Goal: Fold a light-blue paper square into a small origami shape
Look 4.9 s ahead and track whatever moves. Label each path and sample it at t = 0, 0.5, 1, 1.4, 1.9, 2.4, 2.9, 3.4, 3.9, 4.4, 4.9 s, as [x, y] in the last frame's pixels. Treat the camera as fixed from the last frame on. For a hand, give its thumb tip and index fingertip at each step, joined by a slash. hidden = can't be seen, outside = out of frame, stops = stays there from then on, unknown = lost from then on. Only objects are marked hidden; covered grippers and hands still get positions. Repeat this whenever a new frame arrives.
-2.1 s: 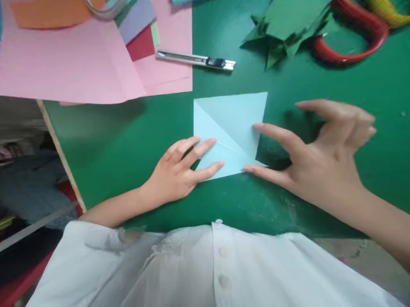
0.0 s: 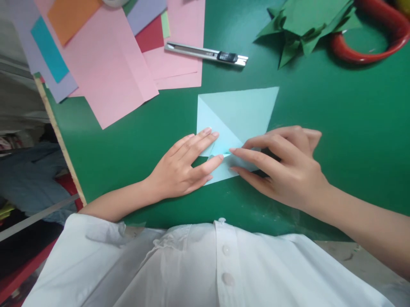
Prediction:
light-blue creased origami paper: [234, 132] [263, 136] [238, 159] [227, 160] [233, 163] [233, 164] [233, 153] [233, 151] stops
flat light-blue paper square: [221, 172] [226, 119] [229, 161] [231, 189] [239, 190] [235, 176] stops
left hand: [211, 176]/[222, 158] [208, 178]/[213, 140] [220, 198]/[222, 184] [213, 193]/[222, 180] [218, 199]/[227, 169] [219, 199]/[224, 168] [204, 172]/[223, 160] [220, 194]/[235, 161] [221, 192]/[235, 159] [224, 193]/[234, 157] unknown

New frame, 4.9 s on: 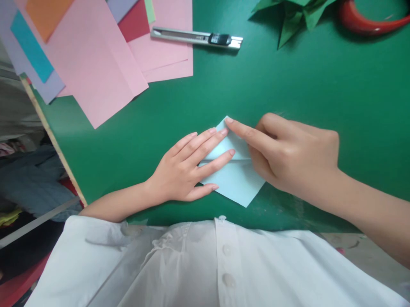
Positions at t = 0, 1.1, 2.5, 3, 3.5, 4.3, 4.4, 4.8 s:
right hand: [256, 136]/[229, 121] [244, 145]/[228, 118] [230, 155]/[227, 120] [229, 154]/[227, 119] [231, 153]/[226, 120] [259, 164]/[264, 108] [268, 164]/[271, 104] [274, 161]/[261, 110]

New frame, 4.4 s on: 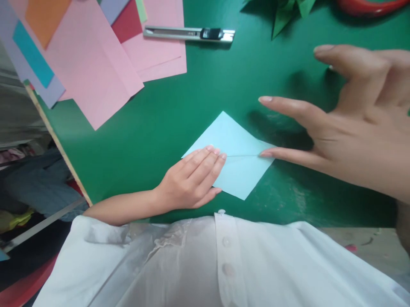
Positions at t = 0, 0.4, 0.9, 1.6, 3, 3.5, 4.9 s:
light-blue creased origami paper: [227, 139] [227, 138] [233, 145] [237, 156] [240, 143] stops
flat light-blue paper square: [235, 167] [235, 167] [235, 167] [243, 188] [246, 170] stops
left hand: [225, 193]/[223, 155] [219, 187]/[225, 157] [203, 160]/[213, 149] [206, 180]/[227, 162] [217, 192]/[234, 162] [217, 191]/[235, 161] [221, 190]/[235, 158]
right hand: [266, 158]/[267, 97] [272, 154]/[257, 103] [253, 159]/[255, 146] [273, 177]/[262, 173] [251, 130]/[262, 132] [253, 129]/[264, 132] [259, 129]/[259, 119]

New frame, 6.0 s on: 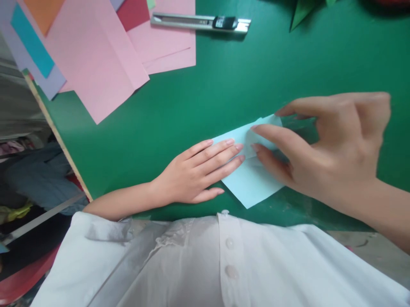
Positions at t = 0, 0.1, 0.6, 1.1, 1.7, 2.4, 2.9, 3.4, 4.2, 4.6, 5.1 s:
light-blue creased origami paper: [248, 140] [248, 139] [251, 138] [247, 140] [246, 142] [245, 142] [248, 144] [270, 124] [253, 141] [258, 143] [258, 142]
left hand: [228, 191]/[242, 158] [228, 191]/[241, 157] [227, 192]/[243, 158] [226, 194]/[234, 164] [216, 185]/[213, 173] [214, 182]/[211, 175] [213, 181]/[207, 177] [211, 167]/[213, 174] [217, 177]/[233, 154] [216, 175]/[221, 166] [220, 177]/[232, 163]
right hand: [256, 147]/[260, 130] [248, 153]/[256, 132] [246, 155]/[266, 110] [281, 153]/[321, 67] [281, 153]/[324, 59] [271, 151]/[274, 95] [279, 145]/[280, 126] [281, 152]/[292, 156] [301, 177]/[273, 171] [266, 145]/[277, 145] [255, 135]/[267, 133]

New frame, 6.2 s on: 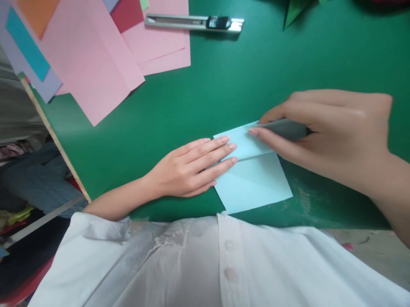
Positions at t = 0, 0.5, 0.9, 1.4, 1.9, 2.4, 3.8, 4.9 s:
light-blue creased origami paper: [254, 141] [254, 141] [256, 139] [255, 138] [256, 138] [263, 137] [260, 136] [252, 146]
left hand: [217, 182]/[235, 159] [218, 182]/[237, 157] [220, 185]/[237, 157] [229, 195]/[244, 154] [231, 193]/[241, 156] [246, 198]/[257, 145] [234, 205]/[249, 154] [204, 184]/[216, 159]
right hand: [256, 125]/[262, 125] [258, 122]/[263, 124] [261, 118]/[278, 118] [275, 117]/[291, 121] [275, 117]/[289, 119] [273, 116]/[290, 119] [266, 139]/[282, 101] [272, 160]/[261, 142]

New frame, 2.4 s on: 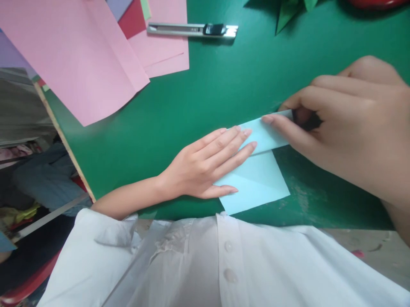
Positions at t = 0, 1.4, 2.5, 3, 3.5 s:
light-blue creased origami paper: [259, 136] [257, 135] [247, 144] [242, 144] [242, 144]
orange paper strip: [55, 23] [55, 23] [55, 23] [55, 23] outside
left hand: [244, 195]/[254, 144] [233, 203]/[247, 153] [203, 182]/[215, 157] outside [104, 12]/[110, 19]
right hand: [269, 116]/[287, 119] [263, 138]/[278, 101] [270, 159]/[255, 140] [219, 111]/[202, 84] outside

